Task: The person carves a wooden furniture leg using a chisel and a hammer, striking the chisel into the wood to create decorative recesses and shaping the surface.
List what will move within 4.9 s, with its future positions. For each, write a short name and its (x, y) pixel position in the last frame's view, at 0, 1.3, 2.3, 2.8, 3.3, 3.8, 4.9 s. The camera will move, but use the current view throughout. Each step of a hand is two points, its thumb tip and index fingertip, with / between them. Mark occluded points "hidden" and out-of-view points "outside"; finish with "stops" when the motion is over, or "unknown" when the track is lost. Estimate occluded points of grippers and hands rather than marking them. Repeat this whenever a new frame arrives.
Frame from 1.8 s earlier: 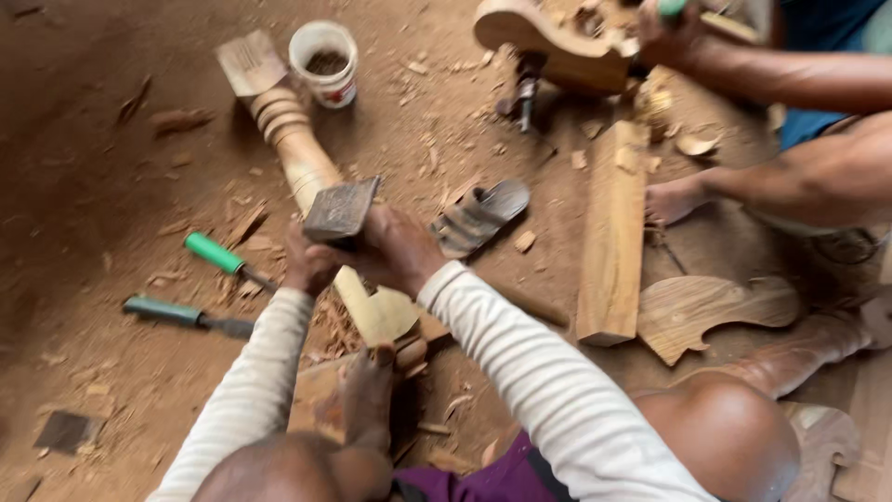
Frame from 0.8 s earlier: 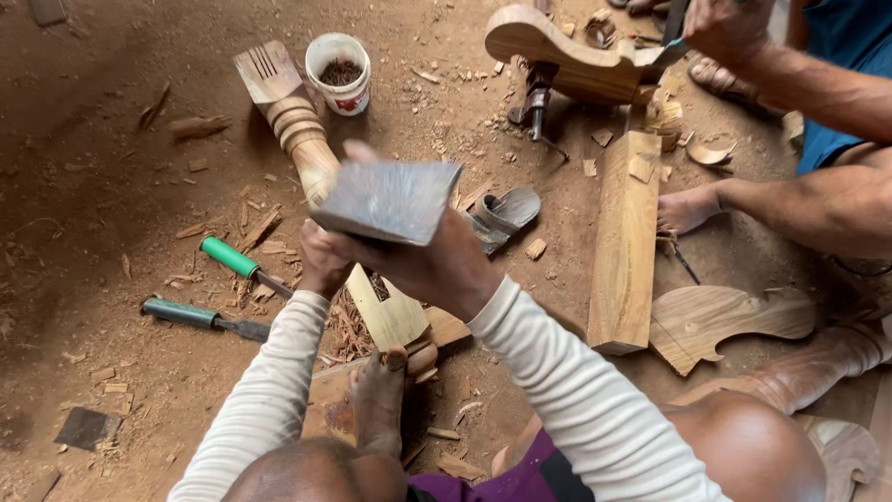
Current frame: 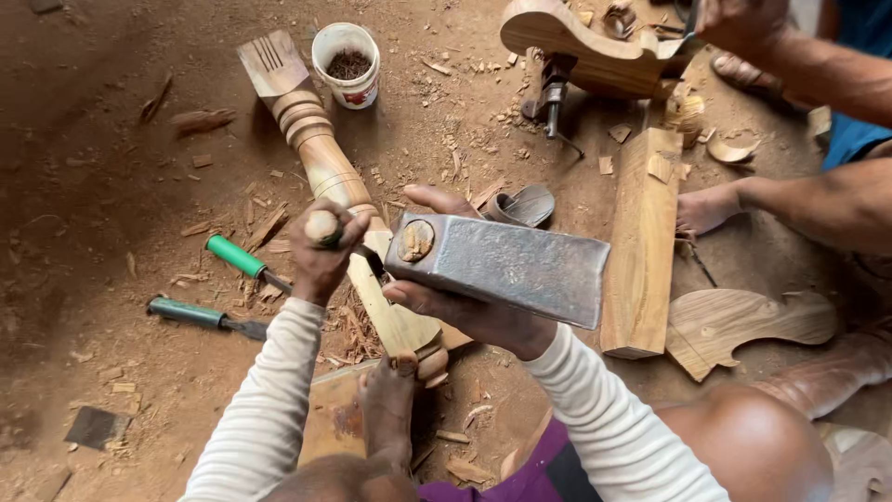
steel-headed hammer with wooden handle: (495, 268) (428, 211) (544, 299) (558, 292) (560, 298) (568, 303) (378, 247)
dark green chisel with wooden butt: (329, 233) hidden (328, 216) (313, 218) (320, 190) (351, 208) hidden
left hand: (360, 223)/(347, 227) (384, 226)/(367, 204) (339, 181)/(327, 191) (290, 178)/(293, 194) (353, 183)/(330, 166) (394, 201)/(371, 194) (385, 232)/(366, 203)
right hand: (392, 297)/(410, 201) (356, 267)/(374, 218) (478, 287)/(498, 247) (492, 277)/(511, 242) (495, 284)/(518, 237) (502, 284)/(518, 248) (354, 264)/(363, 198)

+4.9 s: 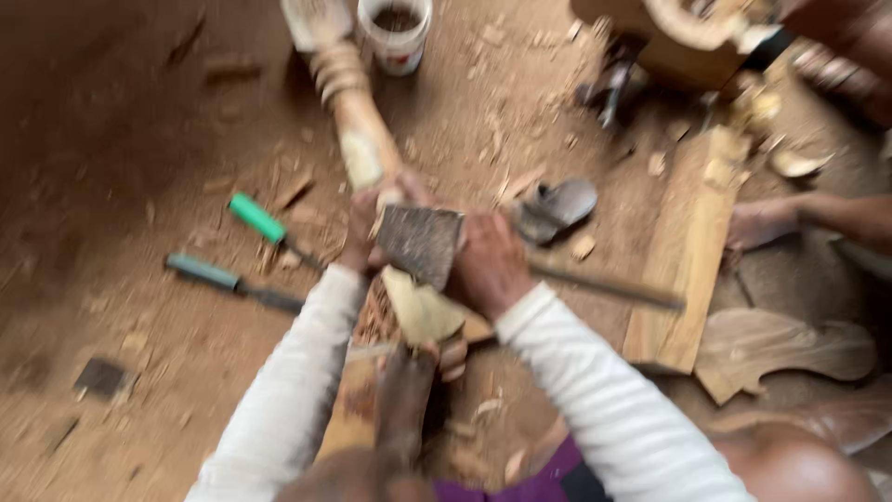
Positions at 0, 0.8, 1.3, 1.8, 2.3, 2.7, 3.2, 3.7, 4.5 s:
steel-headed hammer with wooden handle: (422, 245) (556, 278) (579, 279) (453, 238) (409, 261) (393, 252) (565, 249) (563, 263) (420, 240)
dark green chisel with wooden butt: hidden (389, 194) (401, 209) hidden hidden hidden (409, 209) (393, 203) hidden
left hand: (424, 224)/(408, 192) (429, 192)/(407, 194) (444, 206)/(422, 207) (410, 208)/(410, 197) (411, 237)/(408, 213) (367, 219)/(400, 218) (453, 213)/(441, 211) (438, 202)/(414, 207) (426, 223)/(425, 208)
right hand: (396, 261)/(412, 192) (444, 281)/(475, 199) (453, 274)/(493, 179) (383, 262)/(405, 176) (387, 254)/(392, 187) (403, 246)/(384, 199) (462, 252)/(491, 179) (439, 258)/(477, 159) (400, 232)/(397, 178)

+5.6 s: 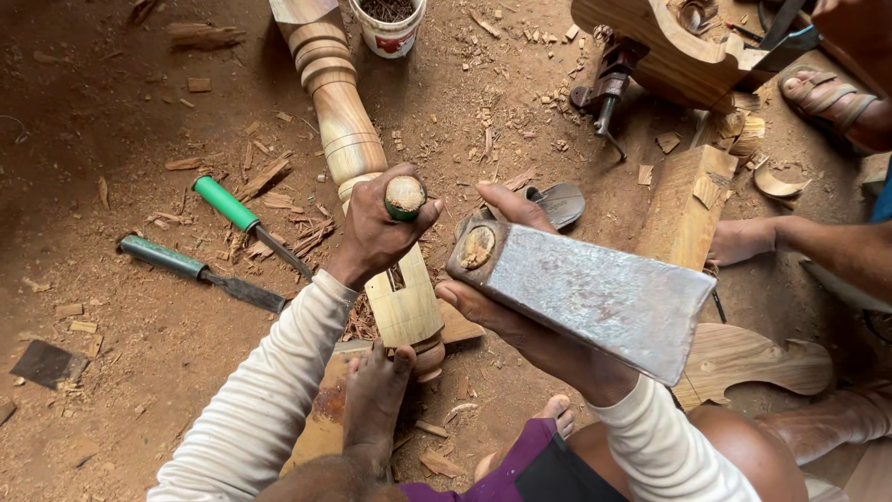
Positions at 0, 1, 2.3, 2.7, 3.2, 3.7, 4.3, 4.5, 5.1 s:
steel-headed hammer with wooden handle: (578, 294) (440, 253) (455, 260) (426, 273) (451, 278) (550, 293) (447, 290) (430, 273) (507, 295)
dark green chisel with wooden butt: (404, 201) hidden hidden hidden (364, 234) (407, 228) (381, 230) (373, 231) (395, 250)
left hand: (443, 204)/(418, 204) (410, 249)/(402, 229) (435, 236)/(427, 198) (421, 243)/(411, 209) (412, 234)/(395, 232) (436, 232)/(424, 222) (418, 259)/(417, 233) (415, 247)/(409, 227) (432, 267)/(415, 242)
right hand: (451, 298)/(481, 191) (391, 256)/(403, 168) (400, 256)/(419, 165) (390, 254)/(402, 173) (399, 282)/(410, 205) (437, 286)/(458, 173) (396, 276)/(395, 211) (385, 299)/(402, 205) (406, 299)/(434, 199)

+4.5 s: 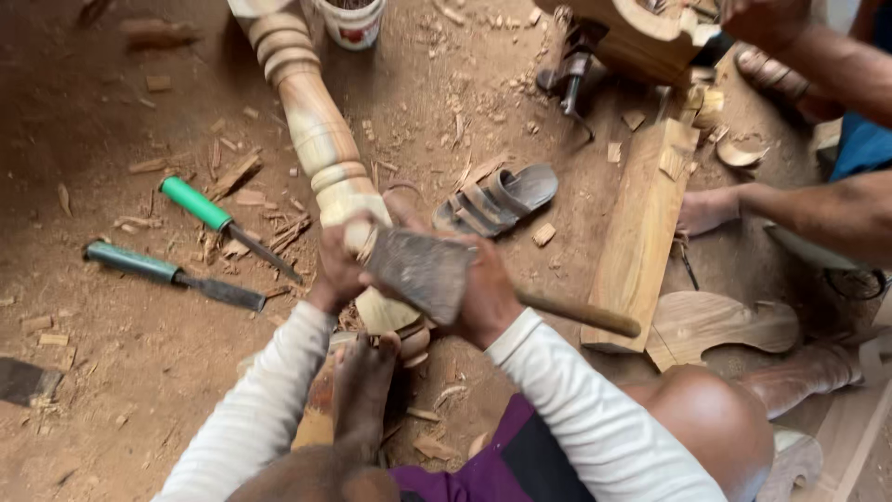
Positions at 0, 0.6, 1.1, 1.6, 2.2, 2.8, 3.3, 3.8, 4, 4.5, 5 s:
steel-headed hammer with wooden handle: (418, 273) (473, 284) (502, 255) (479, 301) (533, 323) (404, 255) (412, 290) (357, 312) (500, 300) (522, 280) (474, 252)
dark green chisel with wooden butt: (358, 237) (377, 253) (379, 222) (301, 225) (205, 287) (324, 246) (283, 263) (253, 258) (210, 243) (222, 229) (285, 263)
left hand: (400, 251)/(394, 232) (417, 271)/(400, 247) (401, 229)/(384, 216) (374, 200)/(356, 201) (349, 226)/(324, 229) (402, 220)/(384, 205) (379, 230)/(366, 227) (367, 241)/(357, 243) (343, 236)/(332, 248) (351, 250)/(336, 262) (384, 260)/(369, 266)
right hand: (375, 300)/(389, 208) (396, 298)/(421, 201) (388, 291)/(418, 183) (429, 292)/(454, 209) (488, 294)/(508, 217) (364, 269)/(368, 175) (391, 285)/(397, 200) (401, 323)/(397, 242) (494, 331)/(497, 238) (520, 319)/(525, 245) (505, 259)/(479, 202)

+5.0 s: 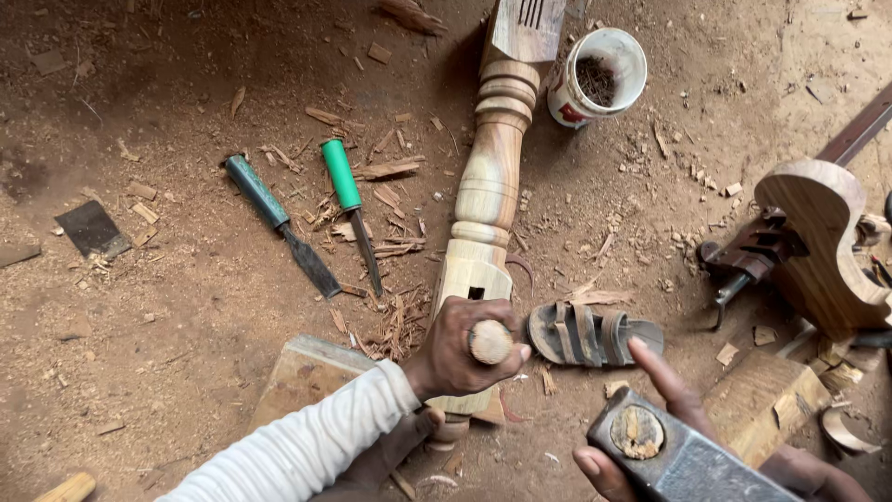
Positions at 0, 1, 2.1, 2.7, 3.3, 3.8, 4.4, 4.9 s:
steel-headed hammer with wooden handle: (676, 457) (561, 451) outside stops
dark green chisel with wooden butt: (489, 343) (336, 299) (353, 318) stops
turned wooden furniture leg: (484, 216) (484, 216) (536, 242) (573, 200) (552, 225) (534, 235) (537, 242) (540, 246)
left hand: (523, 350)/(506, 345) (343, 298)/(325, 290) (283, 312)/(266, 292) (300, 338)/(291, 310) (472, 284)/(509, 298) (465, 290)/(505, 304) (460, 293)/(496, 296) (463, 296)/(497, 299)
right hand: (653, 442)/(646, 357) (519, 464)/(545, 446) (469, 365)/(504, 368) (516, 350)/(503, 345) (498, 397)/(471, 389) (479, 419)/(464, 415) (523, 329)/(528, 294) (514, 384)/(518, 346)

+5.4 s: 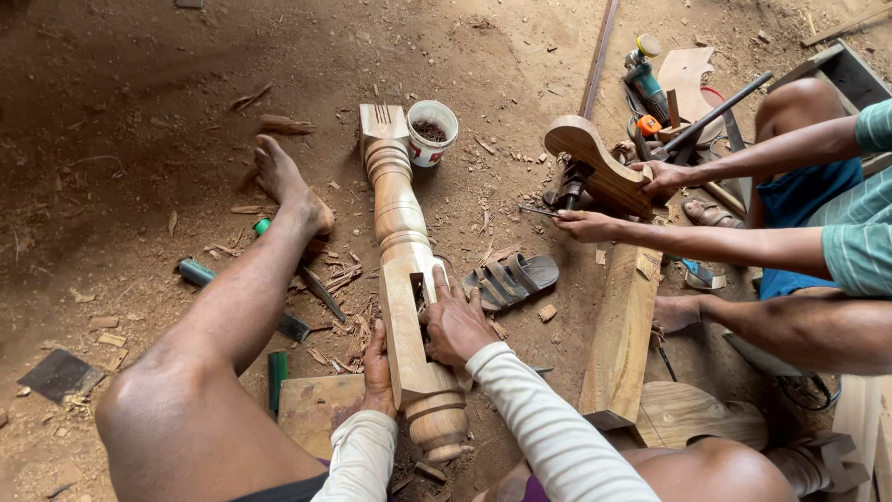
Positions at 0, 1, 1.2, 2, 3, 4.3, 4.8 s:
steel-headed hammer with wooden handle: (538, 372) (538, 372) (538, 372) (538, 372) (538, 372) (512, 375) (516, 377)
turned wooden furniture leg: (408, 254) (412, 255) (420, 259) (448, 256) (422, 263) (415, 267) (415, 267)
wide chisel with teal handle: (244, 301) (244, 301) (244, 301) (244, 301) (244, 301) (301, 318) (363, 299)
left hand: (376, 320)/(403, 316) (374, 315)/(408, 307) (374, 314)/(412, 306) (398, 338)/(400, 324) (386, 329)/(382, 318) (318, 321)/(308, 323) (385, 327)/(379, 319)
right hand: (438, 339)/(423, 321) (458, 404)/(447, 390) (459, 411)/(458, 393) (472, 392)/(477, 394) (426, 440)/(465, 408) (492, 404)/(529, 391) (501, 415)/(522, 416)

